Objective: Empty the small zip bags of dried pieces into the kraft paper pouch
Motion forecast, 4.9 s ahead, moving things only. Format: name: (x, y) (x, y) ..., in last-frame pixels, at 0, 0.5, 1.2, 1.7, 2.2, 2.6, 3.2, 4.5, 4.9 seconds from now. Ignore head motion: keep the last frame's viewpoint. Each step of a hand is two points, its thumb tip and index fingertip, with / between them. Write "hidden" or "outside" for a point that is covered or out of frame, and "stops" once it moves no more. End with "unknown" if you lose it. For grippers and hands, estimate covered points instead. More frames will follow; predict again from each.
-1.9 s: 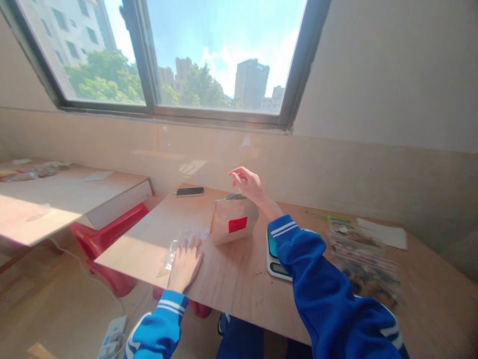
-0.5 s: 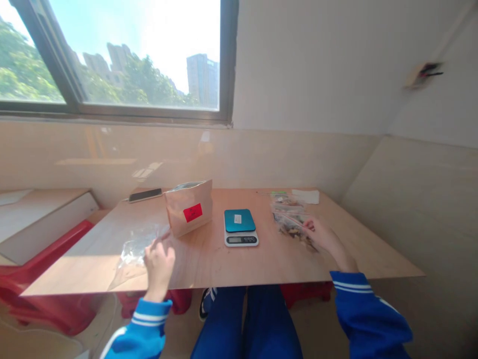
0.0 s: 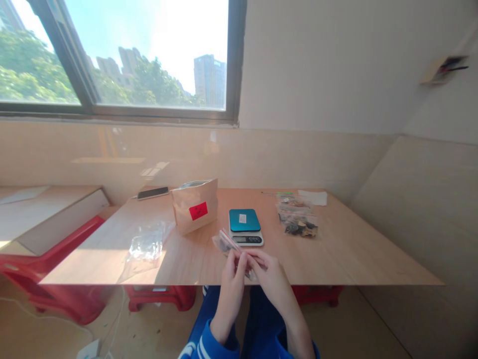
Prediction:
small clear zip bag: (233, 253) (228, 254) (252, 263) (236, 260) (233, 266) (233, 267) (228, 266) (234, 271) (230, 272)
left hand: (246, 254)/(248, 264) (235, 252)/(240, 258) (220, 261)/(229, 272) (220, 256)/(217, 242) (222, 259)/(223, 243) (222, 259)/(225, 246) (216, 259)/(224, 250) (227, 266)/(229, 254) (221, 263)/(226, 255)
right hand: (246, 256)/(240, 255) (236, 255)/(236, 261) (274, 245)/(277, 250) (254, 254)/(251, 248) (238, 255)/(234, 244) (236, 254)/(235, 244) (235, 268)/(229, 251) (235, 260)/(235, 247) (236, 271)/(233, 251)

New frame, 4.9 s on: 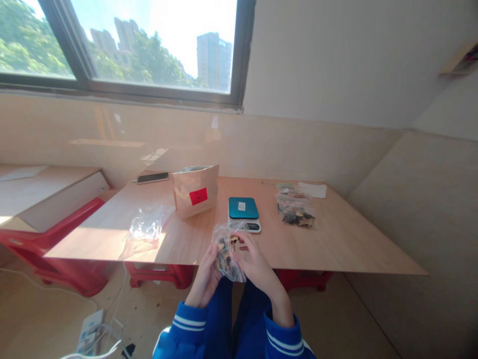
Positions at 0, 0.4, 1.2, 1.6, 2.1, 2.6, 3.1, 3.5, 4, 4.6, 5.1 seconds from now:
small clear zip bag: (229, 252) (230, 251) (226, 248) (225, 246) (225, 244) (218, 237) (204, 234) (200, 232) (201, 232) (197, 230) (193, 228)
handful of dried pieces: hidden hidden (238, 246) (241, 242) (242, 240) (235, 222) (204, 154) (195, 165) hidden hidden hidden
left hand: (220, 245)/(224, 238) (216, 243)/(227, 240) (215, 241)/(222, 238) (213, 241)/(222, 235) (214, 241)/(221, 232) (208, 239)/(210, 227) (195, 239)/(197, 228) (192, 236)/(193, 223) (188, 235)/(193, 224) unknown
right hand: (233, 252)/(232, 234) (231, 252)/(228, 239) (229, 250)/(227, 240) (231, 245)/(232, 236) (234, 241)/(234, 236) (231, 224)/(234, 219) (205, 158)/(206, 155) (199, 169)/(192, 170) (214, 182)/(206, 186) (210, 226)/(203, 224) (194, 166)/(189, 164)

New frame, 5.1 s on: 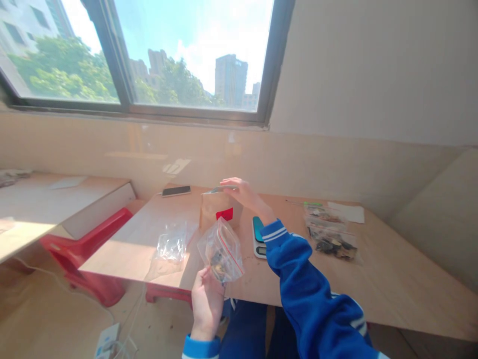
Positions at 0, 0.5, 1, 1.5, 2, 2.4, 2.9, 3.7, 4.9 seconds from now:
small clear zip bag: (221, 253) (245, 257) (250, 261) (234, 255) (228, 250) (223, 247) (237, 253) (200, 246) (178, 234)
left hand: (210, 264)/(213, 246) (230, 262)/(234, 250) (235, 267)/(235, 251) (227, 265)/(224, 252) unknown
right hand: (225, 188)/(221, 185) (253, 250)/(255, 245) (245, 270)/(236, 261) (250, 257)/(244, 242) (233, 187)/(230, 177) (236, 192)/(228, 189) (237, 254)/(230, 254) (228, 185)/(222, 180) (312, 238)/(304, 233)

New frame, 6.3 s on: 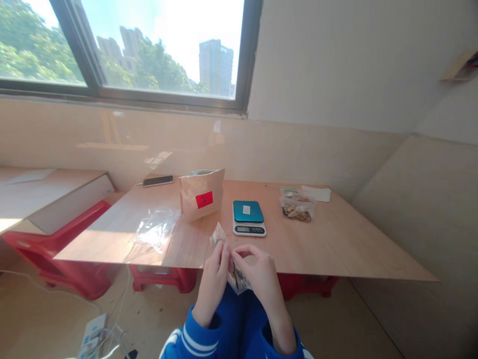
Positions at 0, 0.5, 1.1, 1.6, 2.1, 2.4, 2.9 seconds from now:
small clear zip bag: (229, 259) (222, 257) (251, 253) (234, 248) (233, 250) (229, 251) (218, 250)
left hand: (229, 248)/(230, 261) (225, 255)/(223, 267) (215, 253)/(222, 260) (221, 248)/(214, 233) (220, 248)/(217, 235) (215, 245)/(223, 237) (210, 246)/(217, 239)
right hand: (234, 252)/(232, 255) (234, 253)/(233, 257) (277, 239)/(277, 240) (256, 246)/(252, 241) (239, 255)/(220, 231) (231, 251)/(220, 245) (223, 249)/(216, 246)

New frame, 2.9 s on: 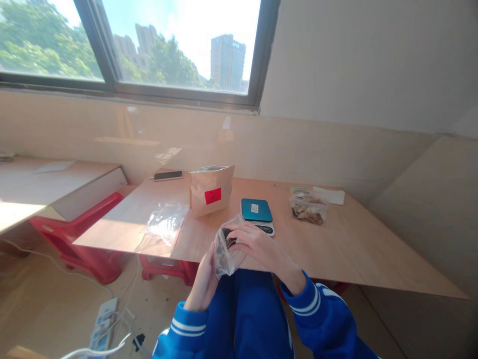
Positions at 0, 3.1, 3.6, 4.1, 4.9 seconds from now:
small clear zip bag: (229, 247) (211, 233) (224, 233) (235, 243) (234, 235)
left hand: (218, 242)/(225, 236) (202, 241)/(223, 238) (216, 245)/(207, 222) (219, 243)/(219, 248) (214, 242)/(211, 237)
right hand: (231, 246)/(224, 243) (217, 167)/(211, 168) unknown

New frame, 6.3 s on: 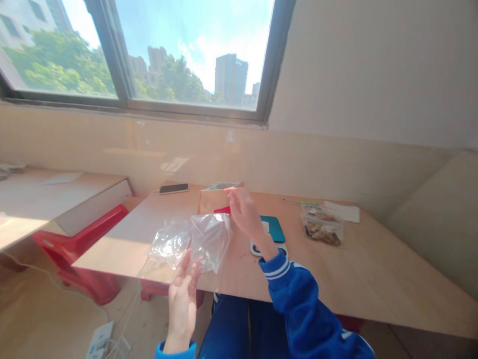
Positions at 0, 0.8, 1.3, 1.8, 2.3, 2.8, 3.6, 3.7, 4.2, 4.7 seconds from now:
small clear zip bag: (210, 241) (189, 238) (176, 236) stops
small clear zip bag: (323, 231) (323, 231) (320, 227) (340, 245) (331, 271) (258, 297) (310, 319) (297, 318) (277, 305) (271, 311)
small clear zip bag: hidden hidden hidden (325, 254) (332, 265) (347, 290) stops
right hand: (231, 196)/(221, 188) (303, 221)/(297, 217) (327, 222)/(322, 221) (343, 240)/(341, 242) (313, 255)/(304, 251) (253, 284)/(249, 288) (311, 272)/(309, 273) (302, 271)/(300, 269) (273, 281)/(267, 268) (254, 293)/(250, 266)

